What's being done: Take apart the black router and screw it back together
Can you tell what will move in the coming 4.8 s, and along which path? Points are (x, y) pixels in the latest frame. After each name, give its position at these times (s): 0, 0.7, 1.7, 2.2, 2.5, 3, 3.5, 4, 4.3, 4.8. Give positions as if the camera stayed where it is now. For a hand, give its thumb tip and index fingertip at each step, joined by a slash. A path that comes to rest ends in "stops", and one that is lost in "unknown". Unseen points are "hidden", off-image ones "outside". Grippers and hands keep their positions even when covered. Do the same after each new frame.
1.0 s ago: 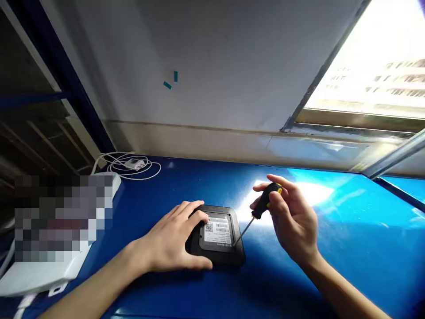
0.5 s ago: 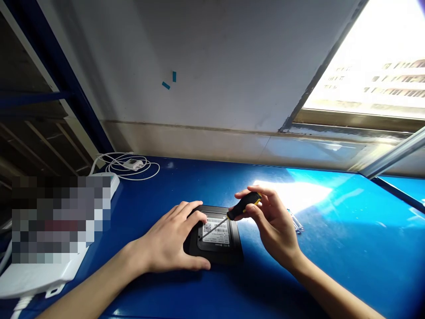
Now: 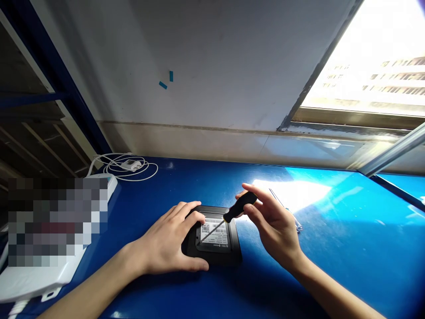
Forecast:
black and yellow screwdriver: (229, 216) (228, 215) (228, 216) (227, 213) (227, 213) (231, 214) (231, 216) (236, 212) (257, 206) (258, 223)
left hand: (206, 270)/(202, 226) (205, 270)/(203, 226) (206, 270)/(203, 226) (204, 270)/(203, 226) (205, 271)/(202, 226) (204, 269)/(203, 225) (203, 268)/(202, 226) (200, 265)/(201, 228) (199, 261)/(201, 226) (201, 262)/(202, 226)
right hand: (245, 206)/(245, 186) (247, 205)/(246, 184) (244, 208)/(244, 191) (246, 205)/(242, 184) (243, 204)/(241, 183) (241, 204)/(241, 185) (244, 202)/(239, 187) (246, 196)/(247, 180) (267, 181)/(260, 172) (244, 193)/(248, 192)

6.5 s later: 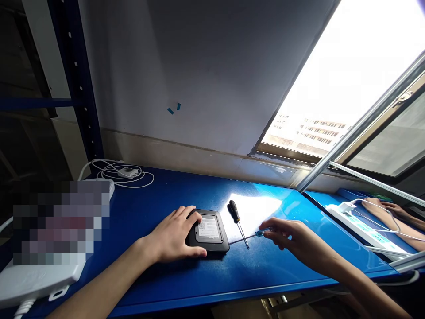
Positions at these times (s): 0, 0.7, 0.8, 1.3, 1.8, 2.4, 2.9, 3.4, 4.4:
clear blue-handled screwdriver: (259, 233) (248, 228) (248, 227) (249, 229) (251, 242) (252, 222) (247, 217) (242, 209) (258, 217)
black router shell with green circuit board: (212, 253) (213, 253) (213, 253) (211, 252) (210, 251) (203, 253) stops
left hand: (205, 255)/(201, 225) (207, 258)/(201, 223) (206, 257)/(201, 224) (204, 253)/(199, 219) (202, 249)/(198, 214) (198, 245)/(195, 214) stops
right hand: (263, 233)/(259, 233) (254, 228)/(245, 225) (251, 227)/(244, 225) (251, 226)/(246, 226) (256, 242)/(249, 240) (257, 226)/(251, 221) (251, 218)/(247, 215) (248, 212)/(242, 210) (258, 215)/(261, 215)

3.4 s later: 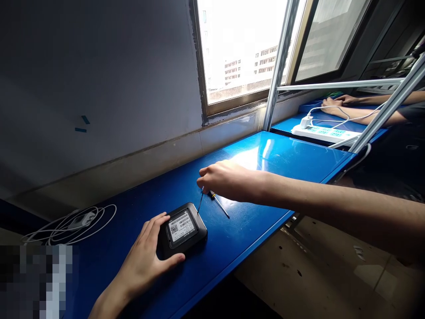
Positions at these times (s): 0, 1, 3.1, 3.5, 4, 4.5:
clear blue-handled screwdriver: (203, 190) (232, 181) (225, 175) stops
right hand: (210, 190)/(205, 190) (230, 180)/(235, 177) (178, 195)/(193, 208) (178, 197)/(191, 205) (205, 256)/(186, 203) (209, 252)/(188, 201)

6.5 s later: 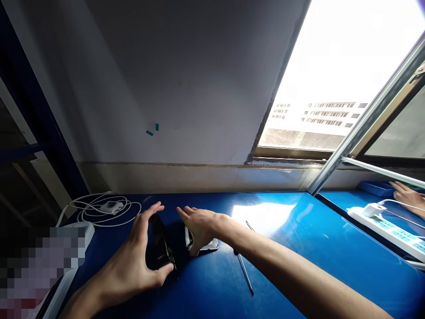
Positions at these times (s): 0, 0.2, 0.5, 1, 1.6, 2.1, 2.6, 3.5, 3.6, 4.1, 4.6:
black router cover with label: (199, 241) (200, 241) (203, 240) (215, 227) (214, 238) (201, 259) (215, 245) (209, 223) (209, 221) (210, 305) (217, 288)
black router shell with green circuit board: (159, 244) (166, 238) (174, 234) (160, 228) (146, 280) (144, 299) (142, 301) (139, 307) (142, 308) (136, 310) (138, 307)
left hand: (167, 257)/(159, 204) (172, 251)/(167, 201) (176, 250)/(181, 197) (161, 239)/(162, 194) (128, 312)/(131, 261) outside/(129, 283) unknown

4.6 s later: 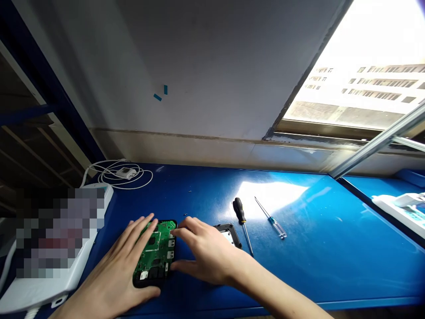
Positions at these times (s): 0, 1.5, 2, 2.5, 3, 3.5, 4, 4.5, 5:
black router cover with label: (226, 241) (226, 241) (226, 241) (226, 241) (222, 252) (203, 218) (200, 245) (205, 230) (210, 234)
black router shell with green circuit board: (154, 253) (145, 257) (152, 252) (152, 248) (151, 247) (148, 240) stops
left hand: (151, 277)/(157, 223) (133, 283)/(144, 220) (148, 279)/(143, 219) (151, 273)/(144, 219) (175, 272)/(172, 220) (188, 207)/(187, 200) (182, 198)/(181, 195) (193, 224)/(194, 207) (203, 260)/(206, 212)
right hand: (174, 270)/(173, 236) (160, 253)/(161, 231) (159, 222)/(160, 224) (172, 217)/(173, 219) (240, 290)/(223, 222) (214, 242)/(206, 192) (213, 278)/(208, 207) (211, 260)/(209, 198) (236, 208)/(235, 195)

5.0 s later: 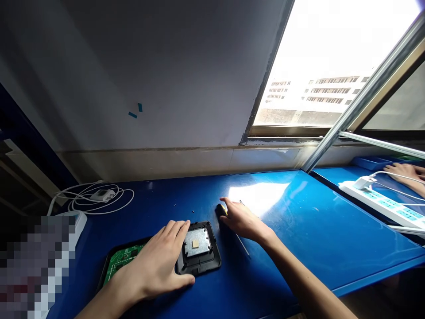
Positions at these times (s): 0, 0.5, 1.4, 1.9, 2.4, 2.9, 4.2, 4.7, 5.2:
black and yellow screwdriver: (232, 226) (217, 209) (215, 211) (207, 215) (208, 220) stops
left hand: (192, 278)/(192, 222) (197, 286)/(194, 227) stops
right hand: (222, 213)/(219, 200) (220, 206)/(226, 185) (216, 207)/(222, 186) (204, 209)/(207, 195) (207, 205)/(211, 197) (213, 205)/(208, 200) (209, 206)/(209, 200) (209, 209)/(210, 201) (213, 208)/(210, 201)

